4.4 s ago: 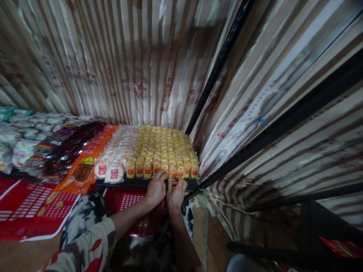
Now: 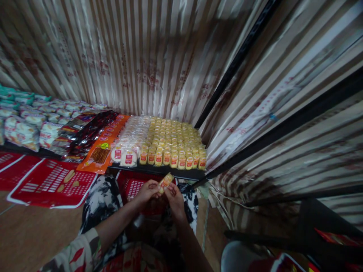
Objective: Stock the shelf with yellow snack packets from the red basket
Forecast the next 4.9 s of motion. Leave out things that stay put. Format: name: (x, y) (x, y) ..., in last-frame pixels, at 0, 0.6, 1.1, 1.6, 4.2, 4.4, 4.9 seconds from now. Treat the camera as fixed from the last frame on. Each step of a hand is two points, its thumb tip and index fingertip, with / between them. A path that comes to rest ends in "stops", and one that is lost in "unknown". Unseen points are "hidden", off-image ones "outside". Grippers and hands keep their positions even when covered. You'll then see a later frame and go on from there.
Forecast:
yellow snack packet: (165, 183) (167, 164) (167, 162) stops
left hand: (162, 187)/(159, 186) (161, 174)/(165, 171) (162, 173)/(168, 167) (163, 174)/(168, 165) (152, 190)/(151, 189) (151, 191)/(152, 189) (154, 179)/(154, 169)
right hand: (166, 187)/(167, 184) (169, 170)/(171, 166) (170, 170)/(169, 167) (171, 172)/(168, 165) (156, 191)/(153, 189) (155, 197)/(151, 188) (157, 187)/(158, 182)

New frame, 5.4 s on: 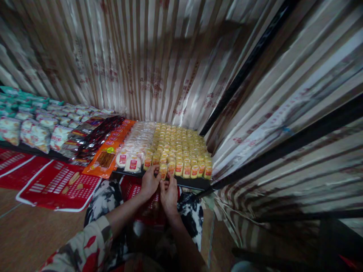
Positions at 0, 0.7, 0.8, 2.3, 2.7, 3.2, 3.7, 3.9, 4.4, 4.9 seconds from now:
yellow snack packet: hidden hidden hidden hidden hidden (158, 194) (163, 194) (165, 194) (168, 192) (181, 189)
left hand: (158, 174)/(160, 168) (160, 175)/(162, 171) (160, 174)/(163, 171) (155, 208)/(158, 209) (154, 202)/(157, 193) (151, 201)/(154, 194) (157, 199)/(161, 201) (160, 197)/(162, 199) (165, 197)/(165, 194) (178, 192)/(181, 183)

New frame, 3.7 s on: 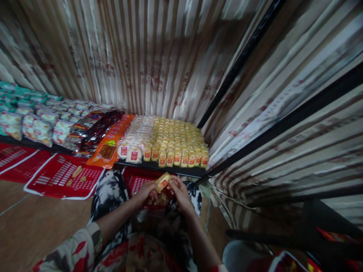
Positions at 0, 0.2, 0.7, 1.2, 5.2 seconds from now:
yellow snack packet: (163, 182) (165, 182) (169, 181) (181, 177) (205, 165)
left hand: (158, 185)/(161, 187) (161, 183)/(162, 185) (165, 183)/(165, 180) (177, 179)/(180, 171) (154, 191)/(155, 192)
right hand: (170, 181)/(169, 178) (172, 180)/(172, 178) (175, 182)/(175, 182) (187, 186)/(191, 177) unknown

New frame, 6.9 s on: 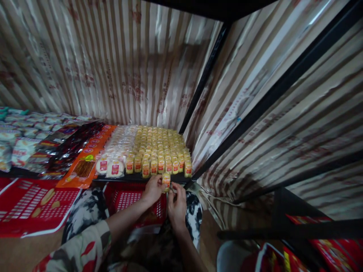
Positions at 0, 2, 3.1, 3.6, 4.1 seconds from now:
yellow snack packet: (166, 182) (182, 169) stops
left hand: (164, 185)/(165, 180) (181, 179)/(184, 169) unknown
right hand: (173, 191)/(172, 183) (180, 181)/(181, 173) (138, 201)/(138, 198) unknown

